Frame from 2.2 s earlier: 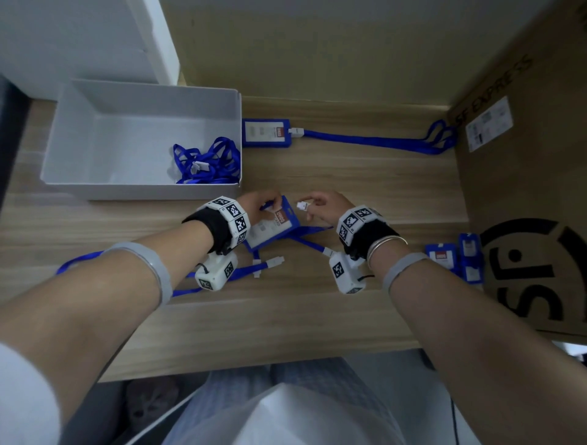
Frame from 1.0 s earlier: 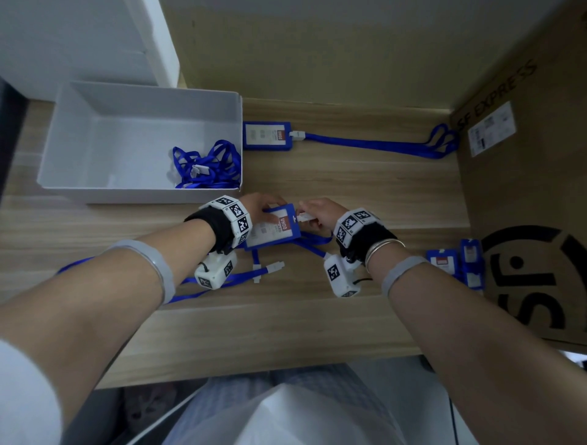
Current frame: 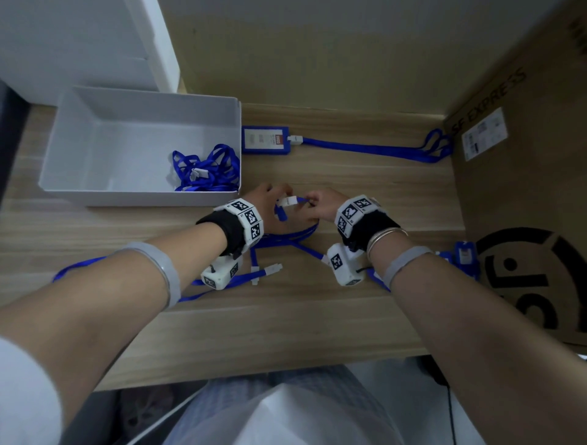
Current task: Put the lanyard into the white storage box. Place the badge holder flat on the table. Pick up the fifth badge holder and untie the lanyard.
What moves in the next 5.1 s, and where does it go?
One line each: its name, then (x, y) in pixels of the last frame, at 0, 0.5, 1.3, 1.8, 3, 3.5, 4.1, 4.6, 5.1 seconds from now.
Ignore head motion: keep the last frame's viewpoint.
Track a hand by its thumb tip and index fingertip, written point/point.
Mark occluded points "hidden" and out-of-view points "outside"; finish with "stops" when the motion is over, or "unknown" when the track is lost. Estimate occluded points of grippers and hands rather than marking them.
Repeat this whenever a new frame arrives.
blue badge holder: (279, 213) (274, 216) (303, 176) (272, 135) (267, 136) stops
blue lanyard with white clip: (303, 231) (317, 174) (378, 160) (382, 130) (372, 148) stops
blue lanyard with white clip: hidden (395, 278) (395, 278) (395, 278) (395, 278) (395, 278) (395, 278) (395, 278) (372, 255)
left hand: (289, 226)/(288, 194) (275, 231)/(274, 198) (300, 192)/(298, 160) (288, 144)/(290, 121) (279, 145)/(278, 134) (278, 145)/(276, 131) (295, 147)/(310, 118) (318, 193)/(324, 175) (328, 227)/(332, 221)
right hand: (296, 211)/(298, 212) (323, 162)/(325, 159) (419, 150)/(417, 152) (447, 135)/(445, 147) unknown

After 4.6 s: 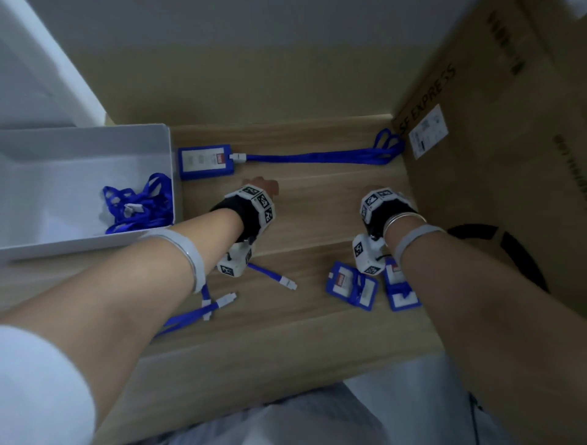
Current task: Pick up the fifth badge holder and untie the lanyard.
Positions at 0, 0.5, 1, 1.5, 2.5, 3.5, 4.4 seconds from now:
blue badge holder: (351, 285) (344, 280) (295, 248) (270, 231) (251, 238) (234, 243) (221, 260)
blue lanyard with white clip: (357, 287) (329, 268) (300, 248) (272, 233) (313, 232) (298, 234) (356, 237)
left hand: (264, 212)/(271, 191) (280, 247)/(286, 239) (292, 255)/(282, 226) (266, 250)/(267, 201) (235, 231)/(236, 219) (218, 229)/(223, 221) (242, 243)/(241, 236)
right hand: (373, 223)/(380, 225) (336, 279)/(350, 267) (295, 229)/(300, 229) (285, 224)/(279, 210) (344, 214)/(350, 217) (310, 241)/(307, 234) (250, 237)/(250, 241)

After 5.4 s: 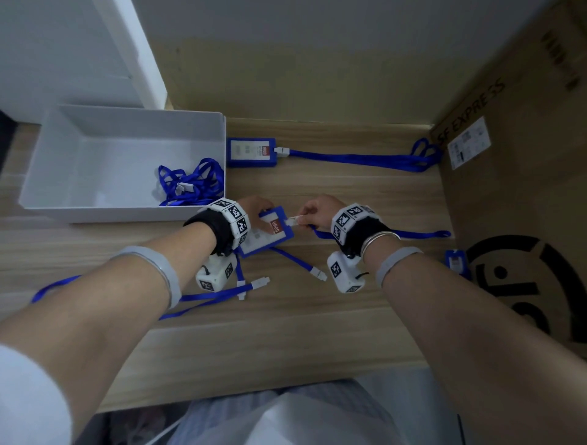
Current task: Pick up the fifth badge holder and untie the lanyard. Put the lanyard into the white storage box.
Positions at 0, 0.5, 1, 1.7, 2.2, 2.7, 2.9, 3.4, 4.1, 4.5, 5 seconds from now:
blue badge holder: (265, 232) (258, 233) (255, 234) (256, 237) (257, 234) (253, 235) (251, 236) (253, 240) (241, 245) (219, 251) (203, 259)
blue lanyard with white clip: (396, 234) (386, 235) (387, 237) (382, 238) (383, 238) (293, 213) (280, 193) (309, 223) (290, 182) (176, 48) (170, 170)
left hand: (275, 229)/(273, 212) (268, 230)/(265, 212) (266, 227)/(262, 210) (266, 225)/(262, 215) (266, 227)/(266, 218) (263, 226)/(257, 216) (263, 226)/(256, 217) (264, 231)/(259, 219) (252, 236)/(246, 231) (229, 241)/(227, 237) (211, 242)/(205, 232)
right hand: (296, 218)/(298, 223) (284, 228)/(290, 233) (280, 224)/(275, 222) (282, 225)/(276, 222) (281, 226)/(277, 226) (281, 176)/(278, 183) (281, 141)/(276, 147) (316, 244)/(322, 213) (289, 178)/(288, 172) (183, 64)/(182, 56) (176, 174)/(179, 168)

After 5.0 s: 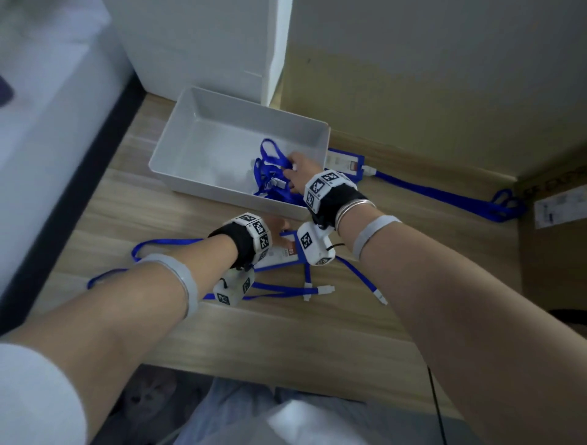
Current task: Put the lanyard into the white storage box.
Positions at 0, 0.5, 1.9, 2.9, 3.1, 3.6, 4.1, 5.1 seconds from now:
blue badge holder: (280, 253) (293, 251) (339, 260) (354, 260) (354, 258) (349, 258) (348, 254) (350, 250)
blue lanyard with white clip: (274, 165) (282, 175) stops
blue lanyard with white clip: (347, 264) (347, 264) (375, 243) (357, 289) stops
left hand: (293, 240)/(285, 229) (306, 240)/(303, 225) (353, 252)/(352, 238) (366, 254)/(360, 253) (366, 252)/(364, 252) (368, 253)/(360, 251) (360, 251)/(358, 249) (357, 246)/(363, 231)
right hand: (281, 171)/(283, 166) (333, 170)/(321, 172) (389, 247)/(392, 243) (373, 251)/(368, 252) (373, 250)/(368, 249) (370, 254)/(369, 253) (371, 247)/(376, 249) (376, 246)/(368, 242)

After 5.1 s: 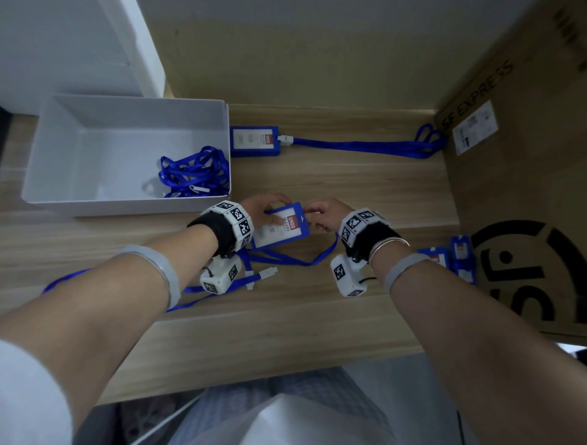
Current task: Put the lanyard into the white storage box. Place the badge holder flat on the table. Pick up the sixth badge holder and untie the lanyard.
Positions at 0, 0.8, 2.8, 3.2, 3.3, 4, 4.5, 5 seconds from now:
blue badge holder: (280, 227) (291, 217) (257, 136) stops
blue lanyard with white clip: (295, 262) (299, 264) (364, 142) (364, 143) stops
blue badge holder: (435, 257) (435, 257) (435, 257) (435, 257) (435, 257) (435, 257) (435, 257) (427, 278)
blue lanyard with white clip: hidden hidden (437, 282) (437, 282) (437, 282) (437, 282) (437, 282) (424, 283)
left hand: (283, 220)/(289, 203) (296, 231)/(292, 196) (262, 147)/(260, 126) (263, 150)/(259, 126) (263, 149)/(258, 126) (279, 149)/(278, 132) (304, 205)/(306, 193) (314, 234)/(317, 233)
right hand: (304, 215)/(299, 213) (307, 211)/(302, 207) (434, 138)/(442, 137) (427, 153)/(430, 153) (429, 151)/(429, 152) (423, 154)/(423, 155) (429, 245)/(439, 246) (419, 249)/(425, 243)

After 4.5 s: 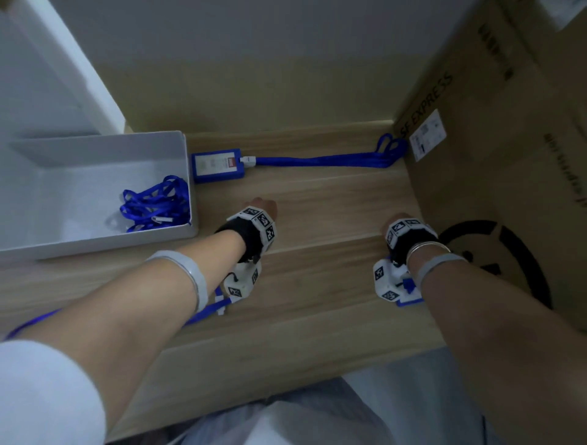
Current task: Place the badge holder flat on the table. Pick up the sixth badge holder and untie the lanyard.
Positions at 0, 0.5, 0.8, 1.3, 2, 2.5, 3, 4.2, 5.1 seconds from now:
blue badge holder: (407, 292) (397, 283) (344, 262) (267, 234) (264, 252) (227, 258) (238, 263) (218, 268) (226, 269)
blue lanyard with white clip: (408, 286) (395, 288) (342, 266) (268, 238) (267, 244) (298, 240) (280, 259) (276, 257) (275, 257)
left hand: (268, 225)/(271, 212) (281, 252)/(285, 250) (297, 265)/(296, 257) (263, 250)/(258, 238) (244, 259)/(247, 240) (205, 260)/(216, 239) (221, 257)/(235, 210) (217, 262)/(219, 247) (246, 255)/(244, 253)
right hand: (391, 253)/(399, 253) (386, 255)/(393, 248) (336, 243)/(337, 233) (281, 236)/(277, 226) (295, 215)/(287, 218) (328, 243)/(334, 239) (260, 244)/(235, 236) (254, 254)/(258, 256) (250, 250)/(252, 254)

